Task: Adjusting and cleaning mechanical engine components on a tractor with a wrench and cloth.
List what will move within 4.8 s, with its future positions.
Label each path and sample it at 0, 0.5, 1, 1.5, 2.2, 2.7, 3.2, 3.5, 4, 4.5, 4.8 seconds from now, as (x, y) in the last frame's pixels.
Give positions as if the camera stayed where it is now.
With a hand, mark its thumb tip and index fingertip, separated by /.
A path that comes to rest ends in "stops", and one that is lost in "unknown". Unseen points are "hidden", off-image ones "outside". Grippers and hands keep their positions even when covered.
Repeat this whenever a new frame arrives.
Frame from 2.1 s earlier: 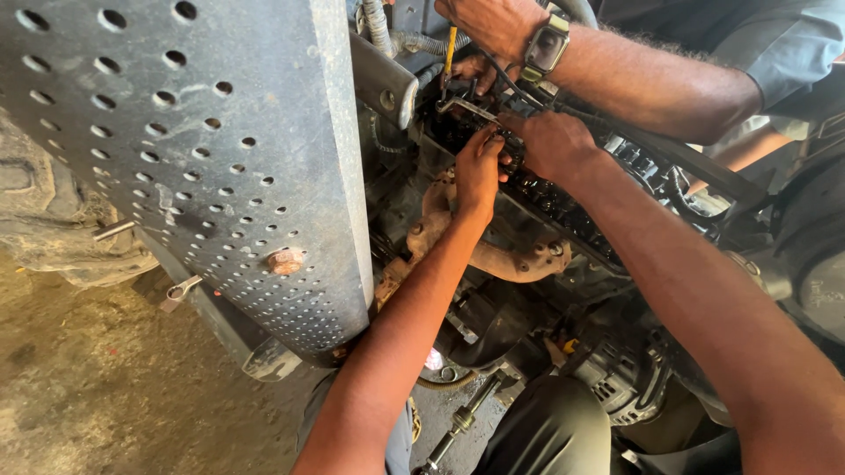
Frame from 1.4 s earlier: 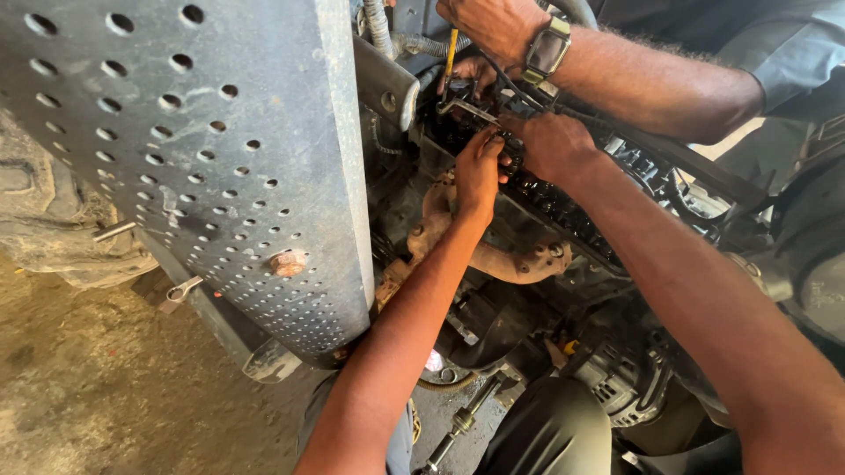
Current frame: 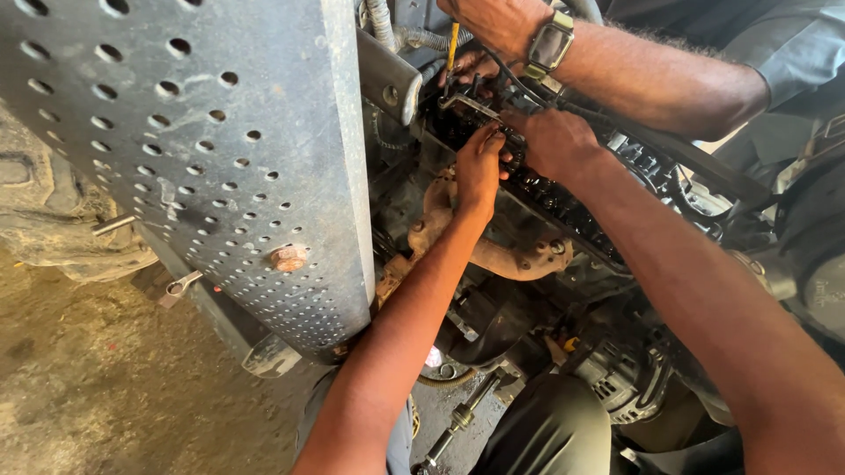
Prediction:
silver offset ring wrench: (495, 116) (493, 123) (477, 127) (496, 106) (477, 118) (507, 110) (502, 116) (492, 122) (501, 110) (519, 110) (518, 114)
left hand: (501, 137)/(500, 122) (477, 134)/(482, 124) (460, 125)/(471, 120) (496, 124)/(490, 108) (474, 119)/(476, 107) (499, 128)/(489, 107) (488, 123)/(488, 111) (480, 121)/(482, 113) (496, 125)/(489, 110) (487, 132)/(483, 125) (498, 136)/(494, 130)
right hand: (539, 150)/(506, 112) (524, 156)/(499, 125) (488, 170)/(481, 142) (538, 148)/(500, 107) (507, 176)/(493, 113) (534, 165)/(514, 102) (539, 158)/(509, 109) (516, 169)/(507, 117) (531, 163)/(508, 104) (527, 135)/(540, 111) (527, 122)/(550, 124)

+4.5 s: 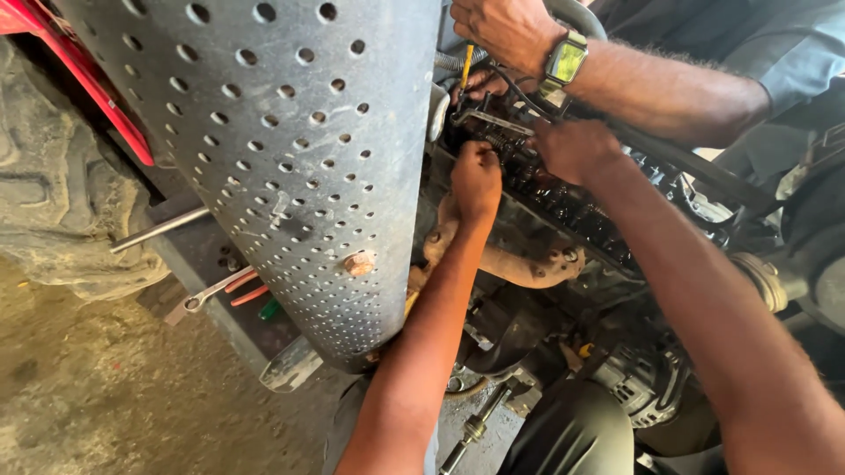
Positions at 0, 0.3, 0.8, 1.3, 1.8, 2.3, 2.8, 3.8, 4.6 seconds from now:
silver offset ring wrench: (522, 129) (520, 133) (516, 140) (515, 145) (512, 148) (507, 155) (505, 133) (502, 125) (514, 125)
left hand: (491, 151)/(486, 145) (501, 154)/(497, 149) (497, 154)/(497, 148) (495, 155)/(497, 150) (494, 157)/(495, 151) (494, 164)/(494, 160) (492, 168)/(493, 162) stops
right hand: (530, 153)/(541, 130) (530, 141)/(551, 143) (522, 147)/(546, 162) (520, 153)/(542, 167) (514, 158)/(534, 169) (515, 169)/(502, 143) (525, 152)/(503, 129) (529, 139)/(495, 116) (506, 134)/(538, 130)

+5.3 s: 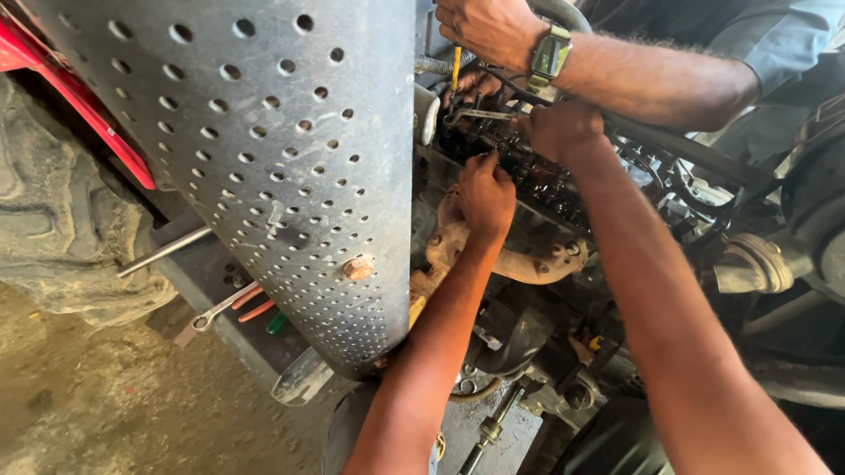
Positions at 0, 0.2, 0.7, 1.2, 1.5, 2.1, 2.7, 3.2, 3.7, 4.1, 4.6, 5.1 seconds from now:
silver offset ring wrench: (511, 117) (510, 117) (514, 116) (512, 120) (508, 132) (500, 136) (498, 126) (517, 135) (515, 133) (513, 135) (509, 139) (505, 133)
right hand: (517, 118)/(541, 123) (518, 118)/(544, 128) (520, 118)/(545, 133) (513, 123)/(531, 123) (523, 143)/(501, 117) (510, 148)/(497, 129) (528, 145)/(490, 119) (525, 143)/(544, 154) (521, 138)/(548, 149) (520, 139)/(547, 152) (517, 146)/(511, 125) (515, 136)/(496, 123)

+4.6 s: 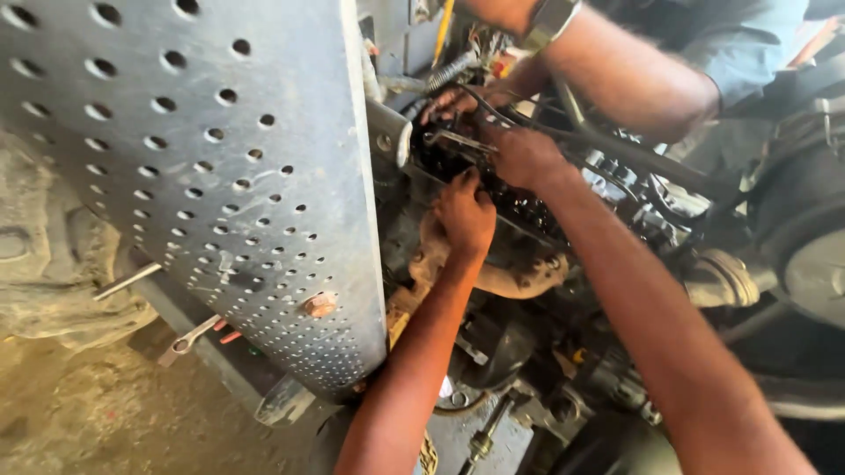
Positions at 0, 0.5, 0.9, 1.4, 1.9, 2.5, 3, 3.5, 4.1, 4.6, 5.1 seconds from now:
silver offset ring wrench: (486, 149) (482, 144) (483, 143) (503, 183) (498, 195) (493, 189) (495, 194) (488, 198) (492, 194) (514, 187) (518, 188)
left hand: (482, 193)/(476, 169) (481, 194)/(477, 169) (481, 194)/(478, 170) (473, 188)/(472, 170) (477, 175)/(478, 171) (486, 175)/(499, 179) (484, 173)/(499, 179) (474, 171)/(489, 174) (478, 167)/(493, 170) (483, 164)/(492, 167) (483, 188)/(485, 172)
right hand: (494, 157)/(487, 136) (492, 146)/(472, 134) (478, 142)/(482, 134) (503, 190)/(502, 191) (501, 208)/(500, 197) (497, 204)/(496, 193) (504, 213)/(499, 204) (499, 223)/(495, 214) (499, 217)/(498, 213) (513, 202)/(511, 200) (516, 200)/(515, 201)

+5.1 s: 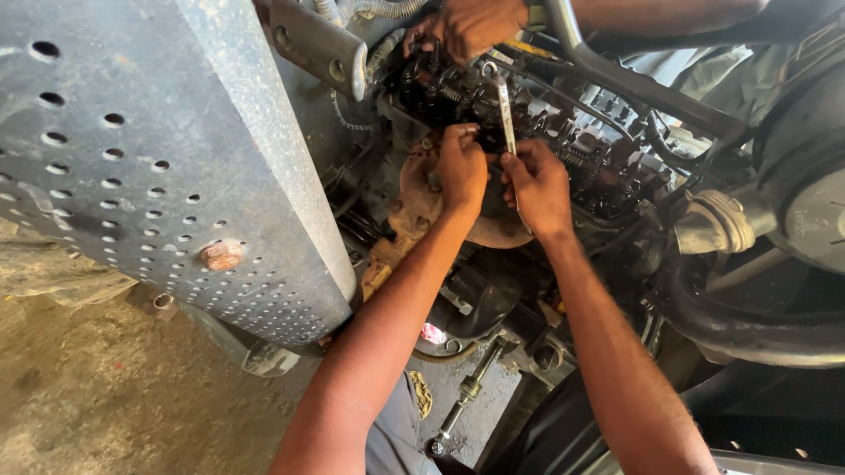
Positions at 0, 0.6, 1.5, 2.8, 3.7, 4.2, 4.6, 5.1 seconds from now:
silver offset ring wrench: (510, 142) (512, 142) (498, 154) (494, 152) (495, 165) stops
left hand: (473, 143)/(476, 126) (474, 141)/(468, 122) (471, 134)/(476, 123) (437, 82)/(431, 69) (442, 84)/(435, 78) (439, 86)/(433, 84) (437, 87)/(430, 82) (435, 114)/(428, 99)
right hand: (507, 156)/(506, 157) (508, 156)/(507, 158) (497, 168)/(497, 157) (491, 159)/(492, 154) (491, 173)/(490, 172) stops

